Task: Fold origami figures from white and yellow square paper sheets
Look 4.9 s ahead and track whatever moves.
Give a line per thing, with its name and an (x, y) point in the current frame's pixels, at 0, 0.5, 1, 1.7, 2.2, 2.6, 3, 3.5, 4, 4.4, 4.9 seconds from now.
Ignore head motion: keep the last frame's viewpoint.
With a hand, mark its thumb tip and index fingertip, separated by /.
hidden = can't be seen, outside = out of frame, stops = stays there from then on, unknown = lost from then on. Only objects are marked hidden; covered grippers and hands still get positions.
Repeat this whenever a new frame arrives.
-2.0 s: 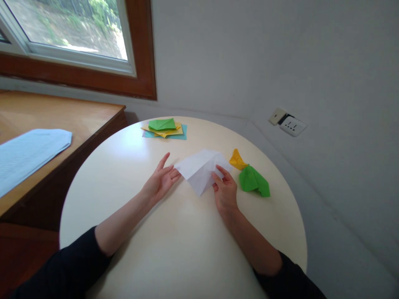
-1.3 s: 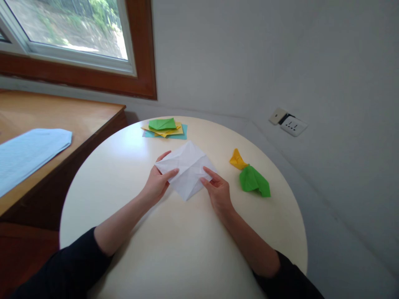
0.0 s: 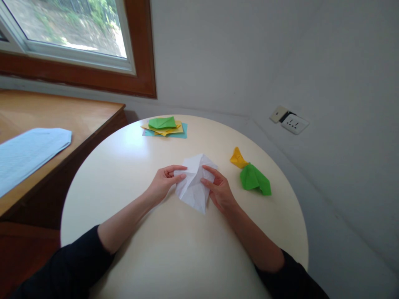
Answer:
white square paper sheet: (196, 182) (196, 182) (194, 177) (192, 178) (191, 171) (192, 171) (192, 170) (195, 174) (199, 172) (199, 172) (195, 179)
left hand: (187, 175)/(187, 169) (186, 174)/(186, 172) (184, 172)/(183, 170) (182, 167)/(181, 168) (181, 166)/(179, 165) (181, 166)/(178, 166) (180, 166)/(178, 165) (178, 168)/(179, 162) (180, 175)/(187, 169) (181, 175)/(186, 169) (182, 170)/(181, 164)
right hand: (202, 179)/(203, 166) (202, 179)/(204, 167) (205, 176)/(209, 162) (204, 178)/(212, 158) (210, 174)/(214, 161) (210, 173)/(216, 161) (210, 173)/(217, 160) (222, 167)/(222, 160) (210, 173)/(218, 159) stops

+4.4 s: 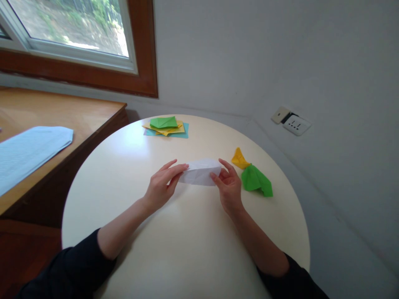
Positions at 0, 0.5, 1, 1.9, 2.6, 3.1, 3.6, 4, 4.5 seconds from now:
white square paper sheet: (200, 173) (196, 179) (196, 180) (199, 179) (199, 177) (196, 178) (201, 177) (199, 177) (197, 176)
left hand: (182, 176)/(187, 170) (183, 170)/(182, 164) (184, 167)/(183, 163) (186, 170)/(188, 168) (183, 178)/(189, 168) (176, 179)/(193, 166) (173, 182)/(192, 169) (177, 178)/(188, 166) (184, 172)/(186, 166)
right hand: (211, 174)/(219, 160) (213, 173)/(220, 160) (213, 173)/(220, 160) (209, 175)/(215, 162) (211, 174)/(217, 162) (204, 180)/(208, 169) unknown

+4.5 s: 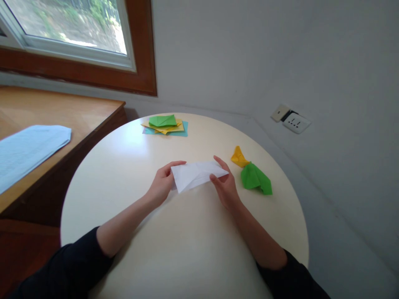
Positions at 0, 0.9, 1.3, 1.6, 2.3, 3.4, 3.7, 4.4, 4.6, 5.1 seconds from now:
white square paper sheet: (196, 174) (197, 175) (196, 174) (196, 176) (196, 178) (199, 174) (196, 178) (198, 175) (198, 174) (201, 184)
left hand: (183, 170)/(186, 165) (187, 171)/(184, 181) (188, 177)/(189, 179) (187, 181)/(188, 174) (185, 186)/(185, 174) (194, 193)/(191, 180) (184, 180)/(186, 184) (181, 186)/(190, 181) (183, 192)/(191, 181) (200, 205)/(194, 183)

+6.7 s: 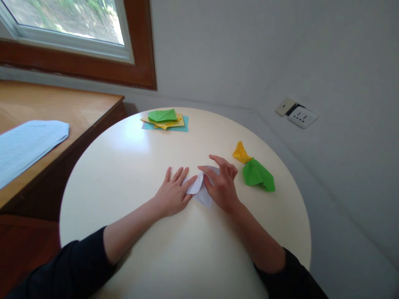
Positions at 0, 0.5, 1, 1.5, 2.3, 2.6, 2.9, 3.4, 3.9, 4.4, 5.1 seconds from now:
white square paper sheet: (201, 184) (200, 187) (202, 184) (198, 181) (192, 183) (189, 185) (190, 184) (194, 183) (199, 182) (198, 181) (194, 179)
left hand: (193, 192)/(196, 177) (196, 191)/(196, 186) (190, 185)/(193, 185) (186, 174)/(186, 178) (186, 176)/(179, 167) (182, 174)/(178, 171) (176, 173)/(179, 173) (178, 180)/(188, 176) (188, 186)/(191, 174) (187, 177)/(191, 172) (184, 174)/(189, 176)
right hand: (207, 174)/(200, 168) (201, 177)/(196, 164) (206, 171)/(218, 151) (209, 174)/(206, 162) (199, 177)/(193, 170) (198, 178)/(191, 172) (203, 178)/(195, 177) (205, 179)/(198, 174) (206, 177)/(201, 167) (201, 177)/(201, 164) (200, 177)/(197, 171)

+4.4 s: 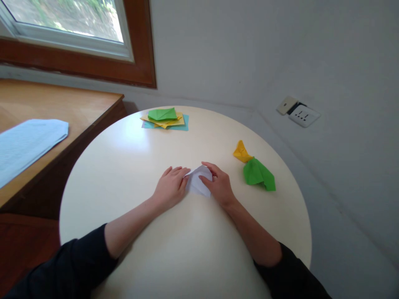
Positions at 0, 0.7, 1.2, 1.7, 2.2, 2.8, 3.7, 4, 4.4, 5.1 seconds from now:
white square paper sheet: (198, 180) (194, 178) (193, 177) (198, 179) (198, 183) (194, 187) (198, 185) (198, 184) (197, 181) (200, 166)
left hand: (187, 176)/(191, 171) (184, 173)/(189, 175) (182, 170)/(185, 175) (185, 177)/(192, 171) (197, 182)/(197, 168) (194, 171)/(201, 173) (198, 174)/(202, 183) (197, 172)/(202, 181) (196, 171)/(200, 172) (187, 162)/(183, 155)
right hand: (201, 176)/(201, 163) (200, 176)/(197, 170) (200, 178)/(196, 169) (199, 175)/(199, 164) (202, 173)/(199, 167) (199, 174)/(197, 174) (204, 176)/(200, 172) (204, 174)/(201, 171) (208, 174)/(205, 170) (209, 168)/(211, 168)

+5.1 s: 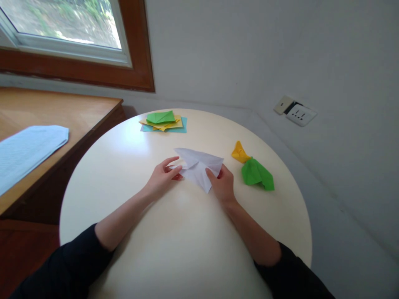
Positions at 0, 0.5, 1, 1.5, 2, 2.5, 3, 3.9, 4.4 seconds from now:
white square paper sheet: (198, 168) (196, 171) (193, 170) (183, 177) (188, 176) (188, 177) (187, 175) (187, 177) (187, 181)
left hand: (184, 165)/(181, 157) (181, 174)/(185, 172) (184, 174)/(185, 172) (180, 167)/(177, 172) (180, 169)/(177, 171) (178, 171)/(178, 171) (178, 171)/(178, 172) (180, 177)/(180, 178) (186, 180)/(185, 181)
right hand: (207, 169)/(209, 170) (205, 173)/(205, 166) (199, 176)/(202, 164) (192, 182)/(191, 171) (199, 184)/(193, 176) (208, 177)/(200, 172) (209, 174)/(201, 175) (203, 177)/(200, 172) (199, 177)/(197, 176)

